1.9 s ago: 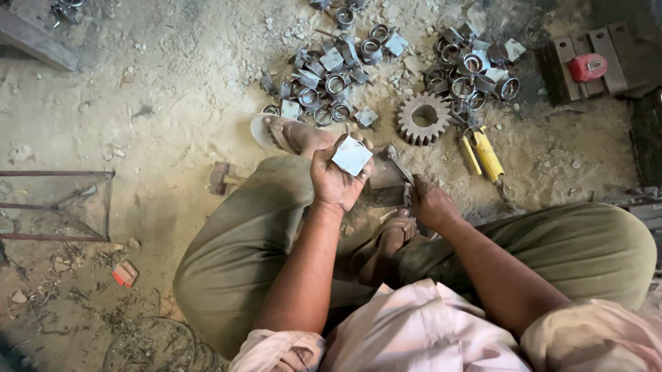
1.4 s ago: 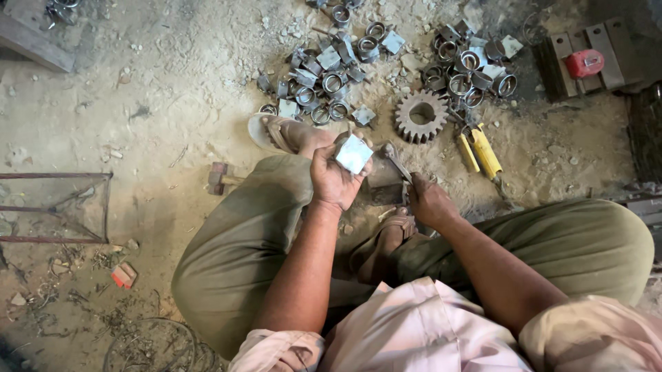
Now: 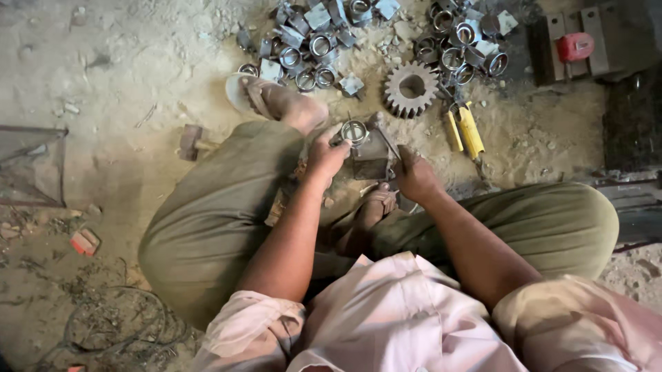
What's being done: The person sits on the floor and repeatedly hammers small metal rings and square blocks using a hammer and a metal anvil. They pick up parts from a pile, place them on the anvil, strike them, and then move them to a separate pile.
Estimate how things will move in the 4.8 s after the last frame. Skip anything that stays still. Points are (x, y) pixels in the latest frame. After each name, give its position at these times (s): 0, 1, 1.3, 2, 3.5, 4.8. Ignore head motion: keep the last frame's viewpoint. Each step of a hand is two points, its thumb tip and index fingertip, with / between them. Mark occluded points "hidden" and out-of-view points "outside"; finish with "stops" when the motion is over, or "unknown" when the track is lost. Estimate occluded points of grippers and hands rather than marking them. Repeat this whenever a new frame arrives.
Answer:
small metal hammer: (388, 143) (381, 133) (388, 134) hidden hidden (408, 172)
metal ring part with square plate: (354, 133) (352, 133) (348, 133) (379, 135) hidden hidden
metal ring part with square plate: hidden hidden hidden hidden (339, 62) (369, 113)
left hand: (350, 141)/(344, 125) (349, 140)/(346, 129) (340, 142)/(342, 132) (370, 138)/(372, 127) (377, 156)/(372, 128) (359, 117)/(367, 105)
right hand: (396, 162)/(399, 146) (391, 157)/(389, 136) (396, 156)/(394, 136) (395, 143)/(399, 131) (336, 83)/(333, 59) (398, 147)/(402, 146)

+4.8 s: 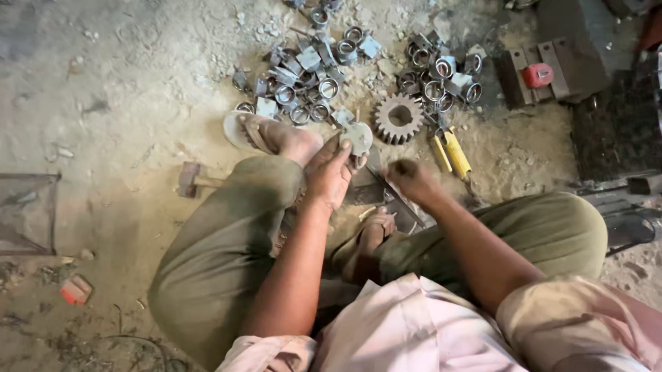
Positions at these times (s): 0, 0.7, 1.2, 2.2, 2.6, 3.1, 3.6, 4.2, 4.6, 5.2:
small metal hammer: (396, 193) (379, 176) (399, 145) (378, 169) (381, 169) (373, 175) (380, 176) stops
metal ring part with square plate: (356, 139) (350, 136) (344, 170) (343, 169) (343, 170) (339, 167) (328, 152) (319, 161) (323, 165) (332, 170)
left hand: (347, 143)/(353, 132) (336, 141)/(356, 130) (340, 170)/(340, 167) (341, 168)/(341, 167) (339, 170)/(337, 167) (340, 166)/(339, 166) (310, 147)/(325, 142) (299, 148)/(331, 150) (290, 151)/(332, 154) (336, 169)/(333, 165)
right hand: (385, 170)/(388, 170) (385, 183)/(389, 188) (401, 164)/(406, 170) (389, 186)/(396, 186) (389, 188)/(397, 191) (389, 187)/(394, 185) (390, 192)/(398, 193) (392, 193)/(396, 190) (390, 192)/(396, 192) (385, 196)/(391, 191)

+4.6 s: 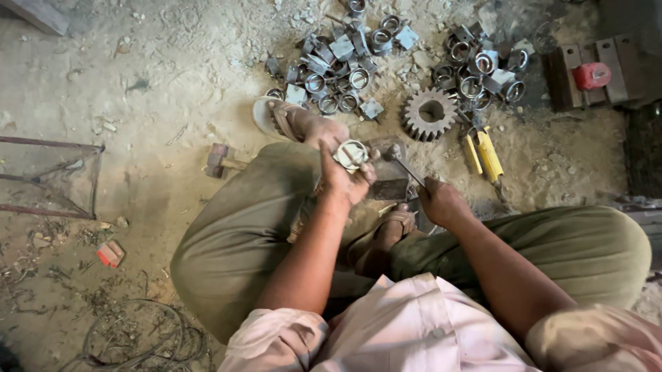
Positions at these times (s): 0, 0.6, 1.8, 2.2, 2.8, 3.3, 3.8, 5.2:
small metal hammer: (410, 172) (407, 172) (402, 166) (395, 168) (407, 158) (408, 153) (398, 156) (406, 152)
metal ring part with square plate: (352, 155) (360, 160) (362, 159) (359, 160) (369, 160) stops
left hand: (319, 139)/(361, 144) (364, 159)/(361, 156) (355, 163)/(356, 155) (358, 164)/(357, 163) (362, 162)/(361, 160) (363, 160)/(355, 155) (361, 155)/(354, 153) (358, 155)/(362, 156)
right hand: (418, 187)/(424, 187) (413, 191)/(419, 186) (407, 192)/(405, 166) (408, 190)/(405, 167) (413, 181)/(409, 159) (418, 176)/(415, 155) stops

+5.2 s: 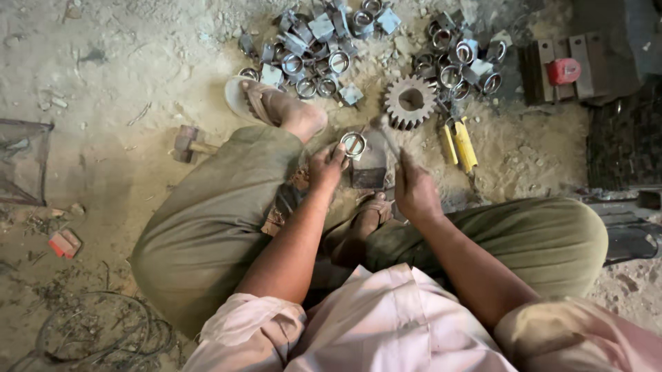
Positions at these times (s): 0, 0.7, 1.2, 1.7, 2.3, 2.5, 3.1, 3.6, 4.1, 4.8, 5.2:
left hand: (343, 145)/(347, 146) (347, 144)/(341, 131) (348, 142)/(344, 134) (347, 140)/(342, 130) (350, 143)/(342, 131) (350, 143)/(338, 128) (345, 142)/(346, 141) (344, 141)/(346, 142) (353, 147)/(344, 127) (348, 142)/(340, 139) (348, 145)/(341, 139)

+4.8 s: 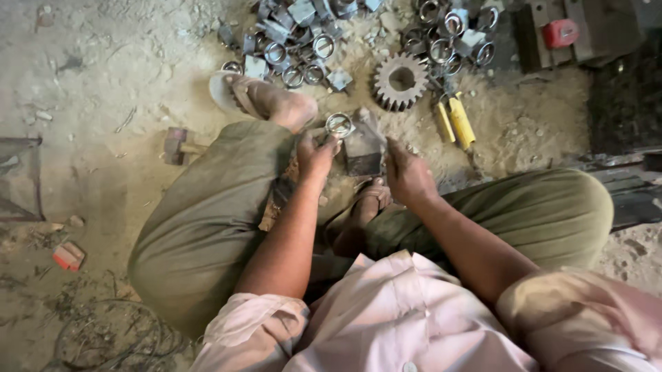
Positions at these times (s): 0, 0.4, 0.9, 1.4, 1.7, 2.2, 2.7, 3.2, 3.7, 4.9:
small metal hammer: (378, 133) (380, 135) (380, 140) (377, 153) (393, 175) (393, 175) (393, 175) (393, 175) (393, 175) (380, 129)
metal ring part with square plate: (339, 126) (341, 125) (332, 127) (349, 122) (382, 151) (478, 23) (469, 24) stops
metal ring part with square plate: (339, 80) (339, 80) (339, 80) (339, 80) (339, 80) (339, 80) (339, 82) (341, 77) (333, 117) (345, 139)
left hand: (336, 134)/(328, 131) (337, 137)/(329, 131) (329, 133)/(321, 127) (340, 127)/(336, 124) (373, 149)/(373, 141) (356, 142)/(350, 131) (338, 140)/(337, 135) (334, 140)/(333, 134) (339, 135)/(317, 105) (343, 141)/(336, 128)
right hand: (389, 158)/(389, 140) (388, 162)/(387, 143) (393, 158)/(391, 139) (396, 155)/(401, 130) (391, 144)/(390, 140) (430, 78)/(423, 83) (341, 99)/(351, 84) (340, 88)/(353, 78) (354, 111)/(352, 111) (393, 151)/(402, 153)

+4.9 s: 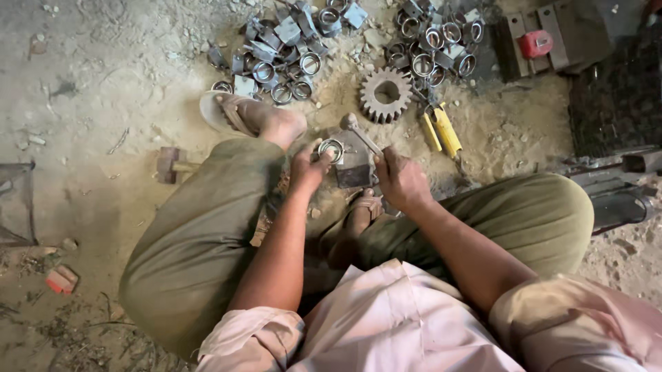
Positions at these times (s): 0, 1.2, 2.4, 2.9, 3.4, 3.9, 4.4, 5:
small metal hammer: (366, 139) (369, 147) (362, 160) (365, 154) (373, 131) (361, 150) (359, 147) (366, 146)
metal ring part with square plate: (331, 151) (321, 149) (326, 152) (332, 153) (327, 145) (325, 146) (325, 144) (321, 141)
left hand: (330, 153)/(322, 140) (321, 150)/(317, 148) (329, 154)/(319, 162) (333, 155)/(313, 140) (325, 146)/(321, 153) (325, 146)/(321, 151) (327, 149)/(294, 127) (322, 147)/(320, 153)
right hand: (377, 161)/(386, 162) (375, 165)/(384, 167) (371, 174)/(378, 174) (372, 170)/(381, 171) (380, 157)/(388, 165) (371, 167)/(377, 168) (372, 166)/(378, 166) (373, 163)/(383, 166)

